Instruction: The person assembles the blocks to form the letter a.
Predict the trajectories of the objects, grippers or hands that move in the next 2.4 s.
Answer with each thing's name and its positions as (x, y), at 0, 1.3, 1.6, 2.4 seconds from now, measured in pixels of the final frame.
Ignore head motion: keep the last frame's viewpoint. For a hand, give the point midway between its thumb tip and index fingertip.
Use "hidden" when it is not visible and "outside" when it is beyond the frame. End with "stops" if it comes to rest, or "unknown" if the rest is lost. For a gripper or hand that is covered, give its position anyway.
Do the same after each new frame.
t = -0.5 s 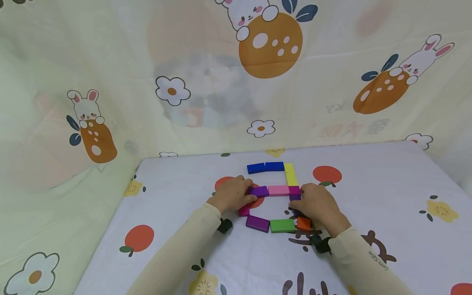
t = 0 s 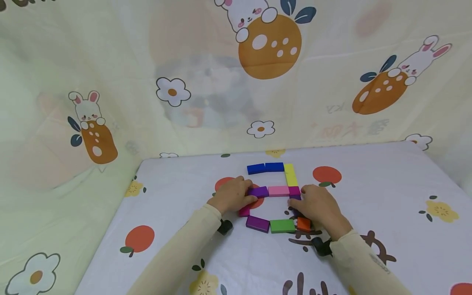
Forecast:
right hand: (302, 201) (319, 223) stops

